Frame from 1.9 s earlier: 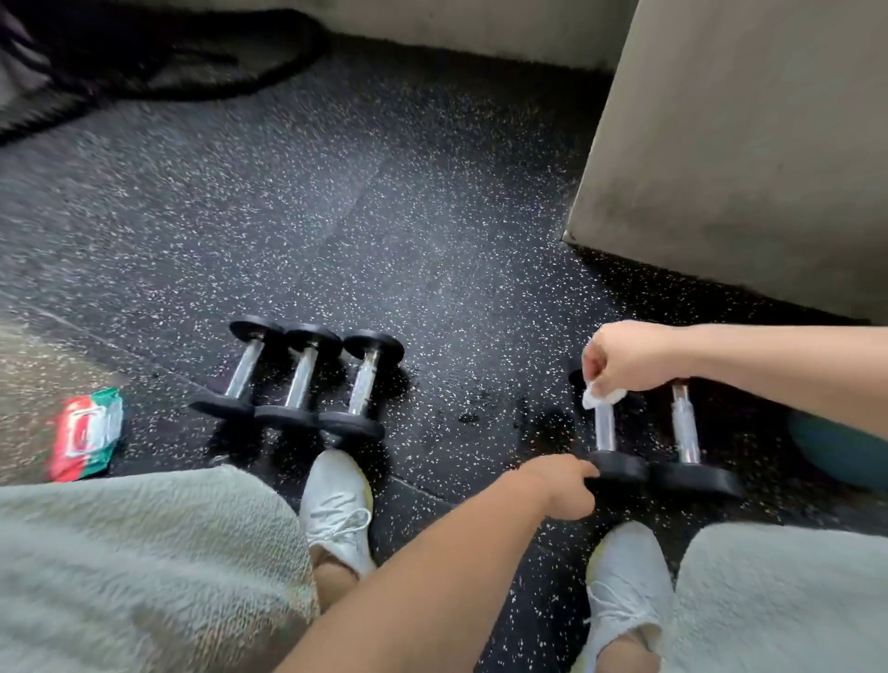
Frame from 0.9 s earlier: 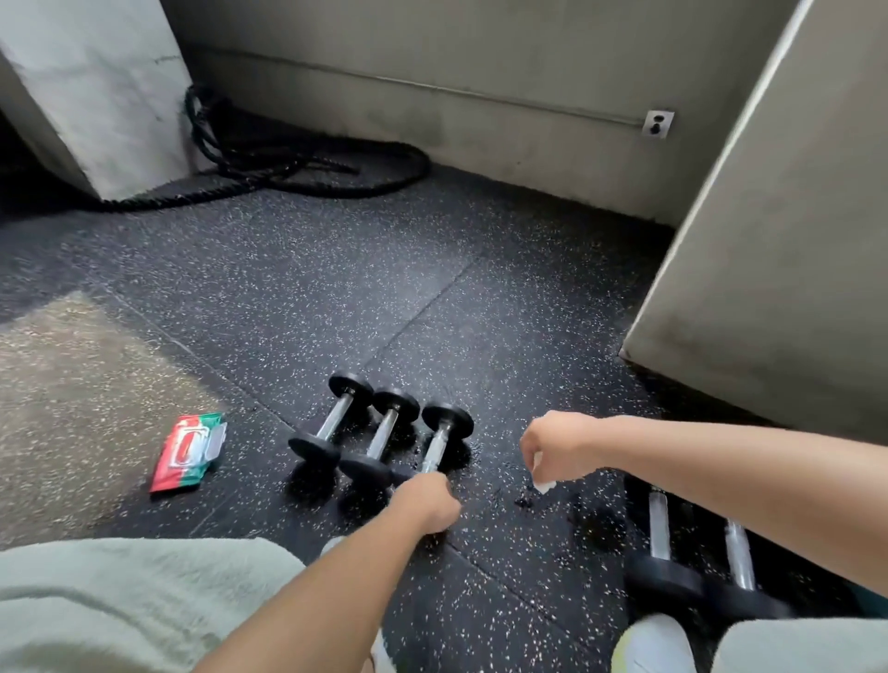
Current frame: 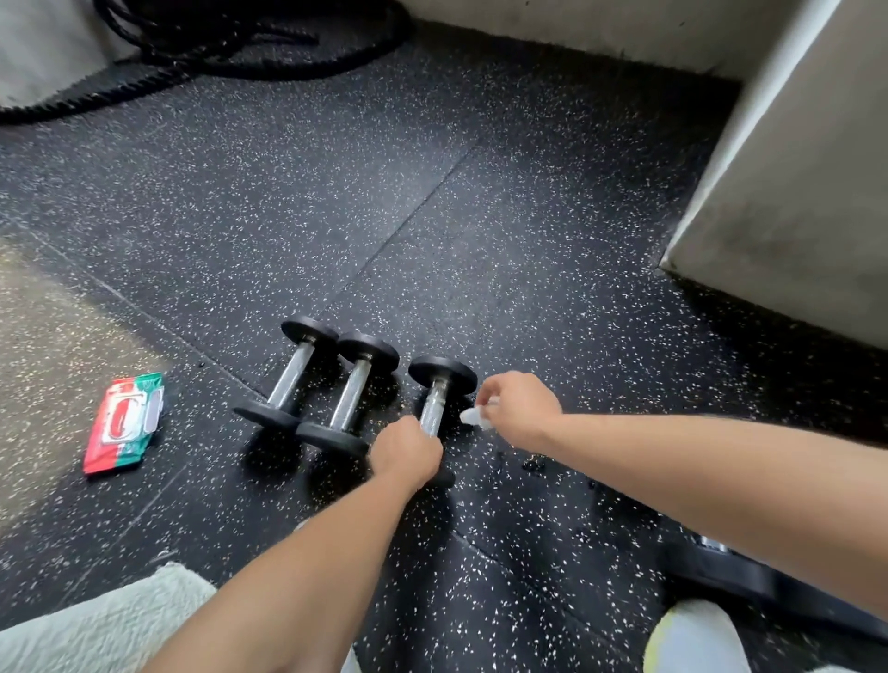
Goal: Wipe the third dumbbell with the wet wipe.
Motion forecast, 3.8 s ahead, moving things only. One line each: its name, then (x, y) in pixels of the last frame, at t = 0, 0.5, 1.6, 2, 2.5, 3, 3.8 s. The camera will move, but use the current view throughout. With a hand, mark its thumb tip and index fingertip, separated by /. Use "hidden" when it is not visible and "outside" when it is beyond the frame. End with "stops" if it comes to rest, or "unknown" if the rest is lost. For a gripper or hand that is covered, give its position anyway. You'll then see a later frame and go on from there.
white wet wipe: (475, 416) (426, 382) (426, 391) (426, 401) (420, 426) (421, 448) (426, 448)
left hand: (428, 441)/(419, 442) (432, 438)/(421, 441) (415, 428)/(409, 419) (413, 426)/(409, 418) (401, 443)/(401, 433) stops
right hand: (481, 408)/(481, 408) (435, 385)/(441, 393) (442, 402)/(439, 399) (434, 398)/(436, 401) (428, 427)/(431, 433) (426, 453)/(424, 458) (431, 452)/(432, 458)

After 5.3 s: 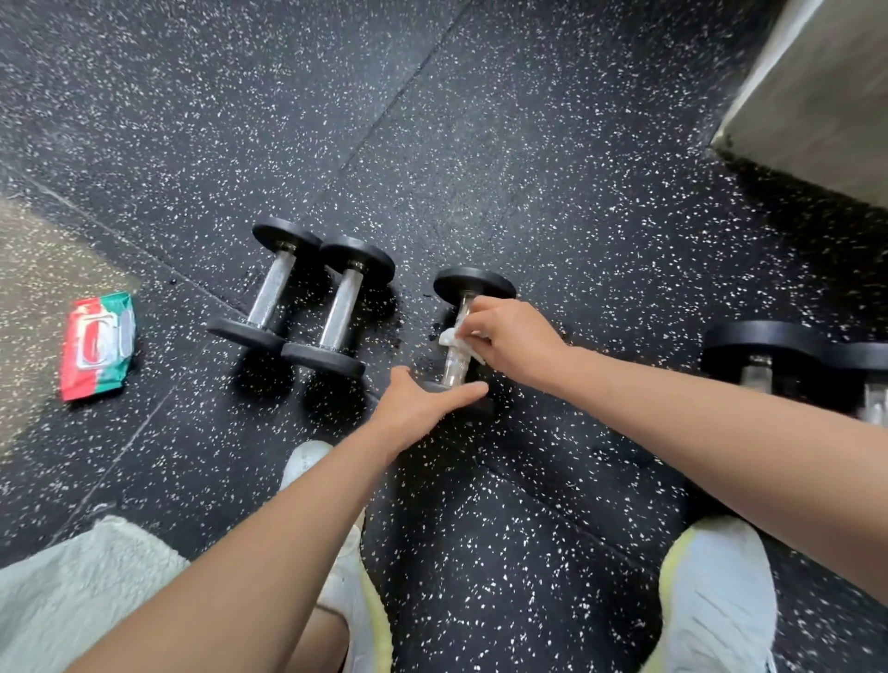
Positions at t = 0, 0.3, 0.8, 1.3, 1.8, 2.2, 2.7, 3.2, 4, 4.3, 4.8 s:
white wet wipe: (455, 340) (451, 364) (460, 347) (472, 340) (480, 330) (484, 335) (485, 322) (478, 337) (494, 329) (496, 342) (506, 331)
small black dumbbell with chrome handle: (461, 344) (465, 344) (468, 344) (475, 348) (485, 350) (485, 349) (486, 349) (488, 350) (502, 350) (503, 352) (509, 354)
left hand: (485, 379)/(407, 367) (496, 400)/(417, 388) (495, 400)/(435, 386) (496, 401)/(435, 381) (522, 407)/(442, 366) (527, 407)/(443, 362) (522, 409)/(437, 362) (518, 405)/(441, 360) (523, 398)/(445, 358) (530, 403)/(444, 358) (543, 406)/(469, 357)
right hand: (464, 340)/(461, 343) (461, 363)/(460, 367) (463, 347)/(465, 350) (478, 336)/(478, 340) (493, 331)/(493, 335) (490, 334)/(494, 338) (503, 330)/(503, 333) (521, 363)/(506, 352) (523, 344)/(514, 342) (515, 347)/(510, 344) (516, 328)/(518, 333)

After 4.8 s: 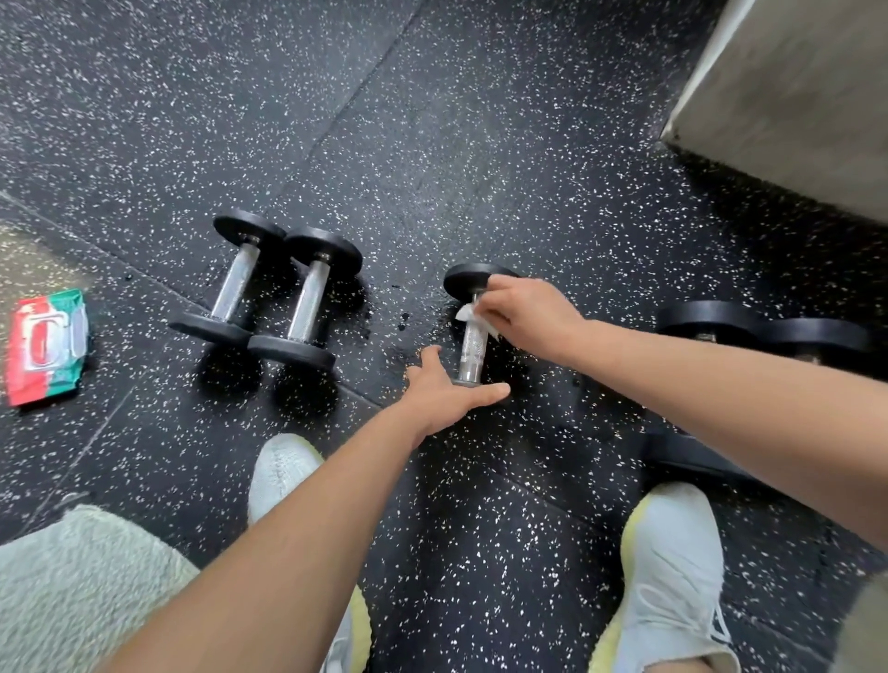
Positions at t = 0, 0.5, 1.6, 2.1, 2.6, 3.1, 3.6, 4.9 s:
white wet wipe: (472, 316) (467, 339) (480, 353) (484, 330) (481, 344) (485, 370) (493, 364) (503, 378)
small black dumbbell with chrome handle: (475, 339) (476, 336) (485, 340) (487, 340) (489, 339) (498, 337) (503, 340) (519, 341)
left hand: (508, 387)/(437, 344) (491, 385)/(450, 340) (514, 391)/(436, 349) (517, 388)/(438, 346) (503, 377)/(445, 340) (526, 384)/(450, 345) (534, 390)/(460, 342) (552, 401)/(460, 356)
right hand: (481, 313)/(483, 319) (476, 341)/(475, 343) (488, 354)/(483, 351) (495, 330)/(490, 329) (494, 348)/(492, 350) (503, 376)/(497, 376) (507, 369)/(506, 370) (521, 378)/(523, 381)

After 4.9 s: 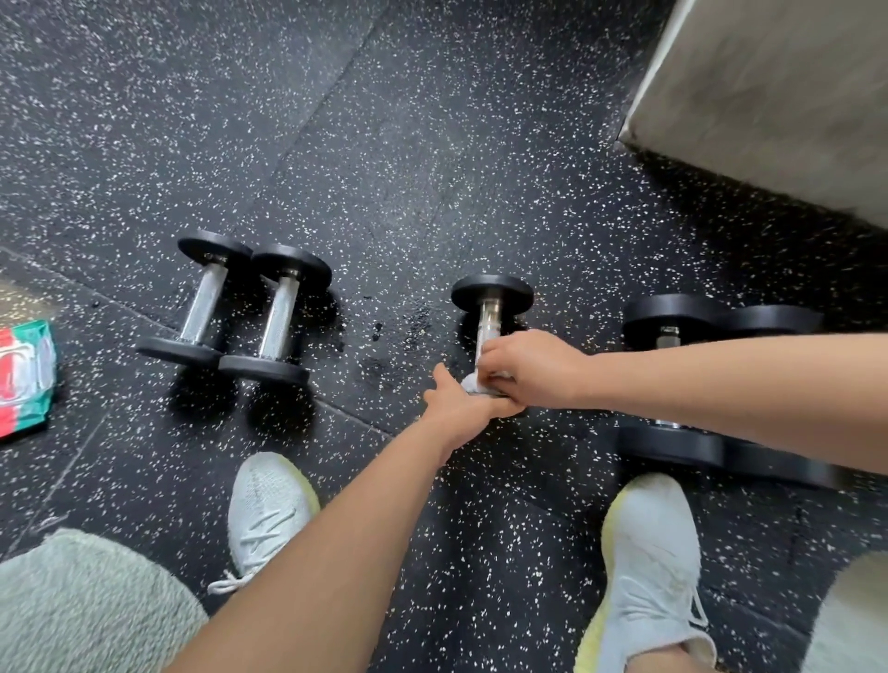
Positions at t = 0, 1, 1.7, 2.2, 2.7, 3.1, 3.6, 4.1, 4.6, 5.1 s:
white wet wipe: (475, 384) (474, 373) (490, 358) (491, 334) (490, 325) (493, 340) (502, 326) (507, 314) (517, 313) (525, 319)
small black dumbbell with chrome handle: (488, 347) (486, 346) (500, 348) (500, 347) (499, 348) (501, 349) (512, 350) (518, 350) (529, 351) (538, 354)
left hand: (523, 404)/(434, 365) (520, 405)/(444, 360) (529, 394)/(457, 369) (527, 392)/(459, 377) (528, 395)/(460, 381) (525, 394)/(462, 379) (532, 396)/(475, 378) (549, 404)/(481, 377) (569, 412)/(488, 372) (580, 411)/(493, 381)
right hand: (492, 383)/(494, 386) (494, 381)/(490, 382) (503, 362)/(499, 361) (500, 337)/(496, 338) (498, 329)/(493, 328) (500, 338)/(496, 341) (522, 335)/(515, 334) (536, 329)/(526, 325) (551, 334)/(539, 326) (547, 328)/(535, 320)

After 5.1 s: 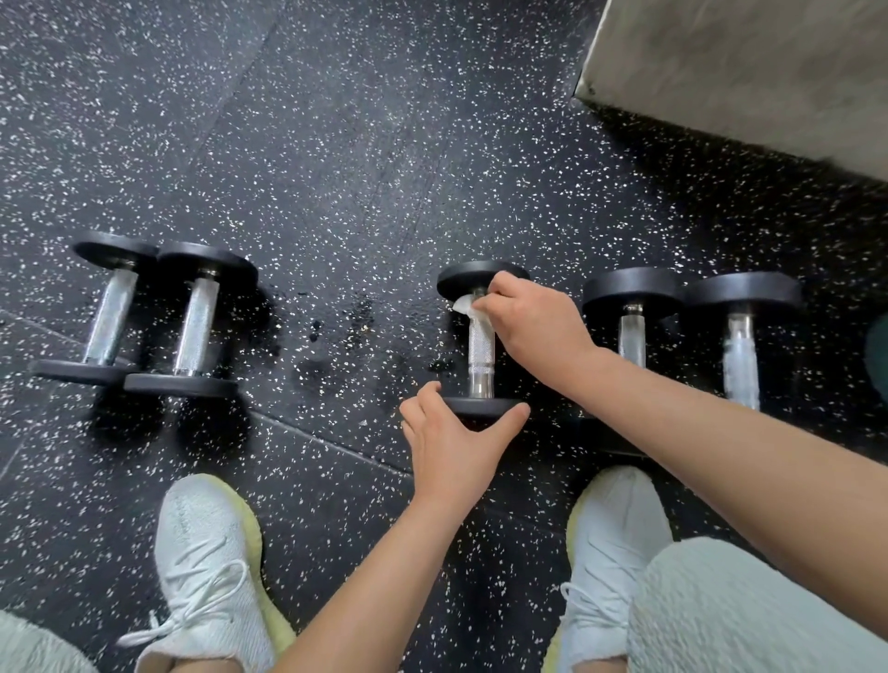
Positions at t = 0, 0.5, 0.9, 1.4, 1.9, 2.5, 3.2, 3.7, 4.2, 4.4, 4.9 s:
white wet wipe: (468, 305) (460, 302) (467, 333) (477, 341) (482, 339) (494, 328) (513, 347) (525, 326) (524, 338) (524, 329) (543, 301)
small black dumbbell with chrome handle: (481, 346) (474, 344) (480, 344) (481, 343) (490, 343) (505, 345) (522, 344) (531, 349) (540, 350) stops
left hand: (528, 408)/(437, 377) (513, 405)/(434, 377) (524, 410)/(444, 378) (512, 402)/(442, 372) (536, 408)/(448, 373) (546, 402)/(461, 368) (578, 400)/(468, 359) (578, 415)/(477, 364) (591, 425)/(510, 405) (597, 424)/(514, 408) (591, 427)/(511, 403)
right hand: (492, 314)/(479, 306) (477, 306)/(477, 311) (485, 333)/(480, 336) (495, 345)/(495, 347) (504, 345)/(499, 348) (509, 333)/(501, 333) (526, 349)/(521, 352) (530, 326)/(529, 331) (542, 342)/(536, 343) (542, 335)/(539, 338) (563, 304)/(570, 318)

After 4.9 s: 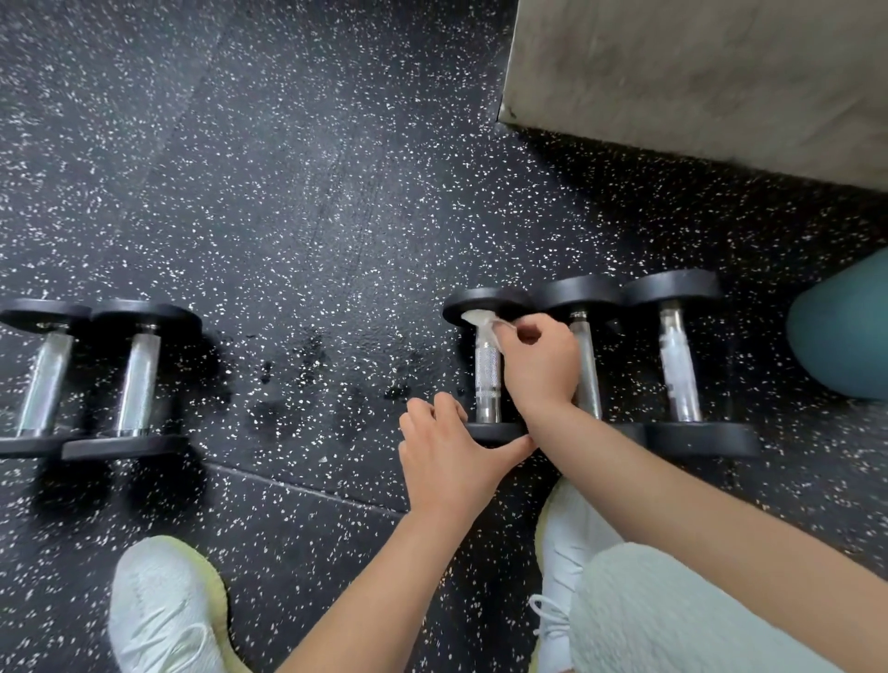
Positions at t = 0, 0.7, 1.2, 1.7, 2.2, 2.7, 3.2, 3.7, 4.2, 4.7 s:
white wet wipe: (481, 321) (481, 323) (493, 321) (471, 321) (492, 335) (466, 415) (475, 414) (481, 412) (492, 411) (498, 412)
left hand: (537, 438)/(462, 424) (531, 443)/(462, 424) (541, 438)/(462, 422) (539, 441)/(461, 424) (539, 440)/(458, 423) (533, 440)/(451, 408) (533, 441)/(450, 407) (522, 440)/(445, 405) stops
right hand: (500, 321)/(509, 334) (473, 321)/(491, 328) (481, 330)/(480, 326) (471, 323)/(494, 329) (477, 345)/(488, 339) (484, 404)/(470, 417) (490, 406)/(478, 420) (507, 412)/(498, 421) (498, 410)/(494, 408) (501, 421)/(502, 414)

